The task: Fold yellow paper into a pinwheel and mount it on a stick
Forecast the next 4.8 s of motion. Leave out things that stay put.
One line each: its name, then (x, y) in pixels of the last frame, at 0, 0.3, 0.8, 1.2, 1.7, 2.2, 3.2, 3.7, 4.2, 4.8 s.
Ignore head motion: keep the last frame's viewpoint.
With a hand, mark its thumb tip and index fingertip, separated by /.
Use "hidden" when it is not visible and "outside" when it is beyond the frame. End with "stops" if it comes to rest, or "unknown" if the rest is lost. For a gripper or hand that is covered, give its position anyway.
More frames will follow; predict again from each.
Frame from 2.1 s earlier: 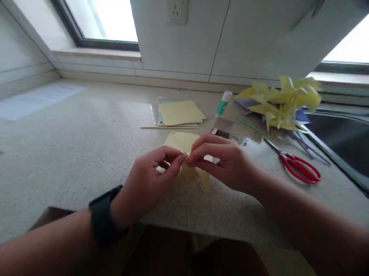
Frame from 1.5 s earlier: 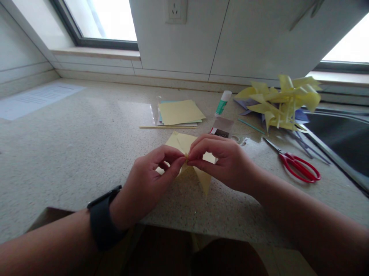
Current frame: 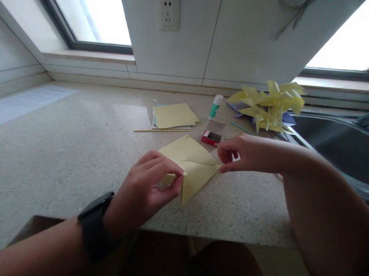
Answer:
yellow paper pinwheel sheet: (189, 163) (187, 164) (187, 166) (189, 167) (191, 171) (192, 171) (188, 169) (186, 169) (181, 151) (182, 143)
left hand: (179, 178)/(183, 178) (179, 180)/(186, 180) (182, 187)/(188, 186) (183, 187)/(189, 186) (183, 186)/(188, 186) (177, 177)/(180, 178) (181, 178)/(184, 177) (179, 174)/(182, 173) stops
right hand: (218, 171)/(225, 166) (221, 164)/(215, 165) (220, 162)/(212, 160) (219, 164)/(215, 167) (223, 171)/(216, 170) (226, 184)/(217, 179) (194, 159)/(192, 156) (192, 163)/(191, 155) (193, 168)/(195, 161) (191, 170)/(195, 168)

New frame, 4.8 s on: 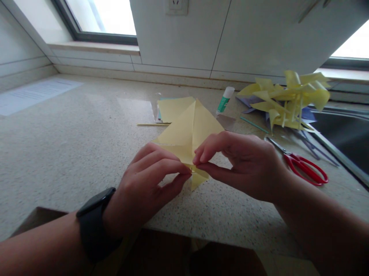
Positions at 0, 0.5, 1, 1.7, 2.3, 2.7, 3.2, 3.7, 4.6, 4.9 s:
yellow paper pinwheel sheet: (190, 138) (190, 137) (190, 137) (193, 129) (196, 131) (194, 140) (194, 138) (189, 142) stops
left hand: (184, 173)/(186, 173) (184, 172)/(186, 174) (183, 170)/(186, 171) (183, 171)/(184, 176) (182, 177)/(188, 180) (184, 173)/(188, 178) stops
right hand: (200, 168)/(204, 166) (200, 167)/(204, 167) (198, 177)/(201, 173) (197, 177)/(206, 180) (226, 123)/(244, 104) (223, 130)/(235, 115) (228, 135)/(231, 134) (216, 157)/(213, 153) (206, 161)/(206, 159) (207, 162)/(206, 160)

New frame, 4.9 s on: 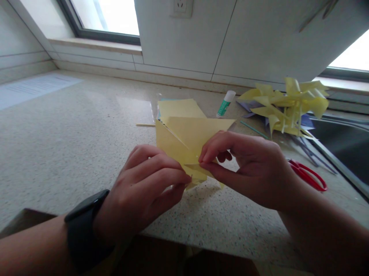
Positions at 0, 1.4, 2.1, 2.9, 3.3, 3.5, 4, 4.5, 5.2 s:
yellow paper pinwheel sheet: (188, 146) (189, 148) (188, 144) (192, 134) (191, 137) (193, 139) (196, 145) (193, 148) (190, 152)
right hand: (207, 167)/(207, 165) (203, 178)/(205, 183) (195, 180)/(196, 171) (208, 160)/(207, 162) (211, 161)/(209, 164) (209, 161)/(208, 164) (206, 165)/(202, 166) (208, 169)/(206, 171) (211, 169)/(209, 172)

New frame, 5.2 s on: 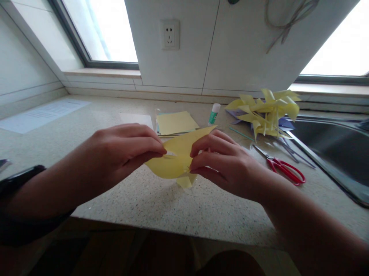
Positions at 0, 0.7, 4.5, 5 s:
left hand: (156, 155)/(167, 155) (169, 164)/(174, 163) unknown

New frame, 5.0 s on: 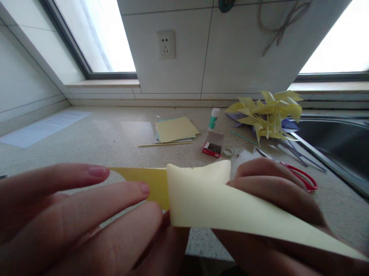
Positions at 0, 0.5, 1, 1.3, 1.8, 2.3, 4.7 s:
yellow paper pinwheel sheet: hidden (185, 158) (176, 166) (175, 167) (175, 165) (183, 164) (205, 176)

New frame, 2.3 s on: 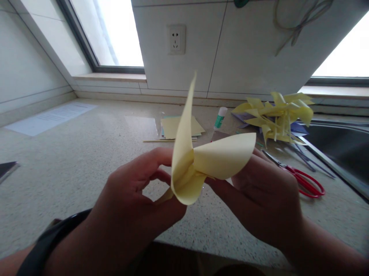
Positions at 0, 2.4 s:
yellow paper pinwheel sheet: (196, 159) (220, 172)
left hand: (185, 193)/(199, 172) (193, 210)/(203, 165)

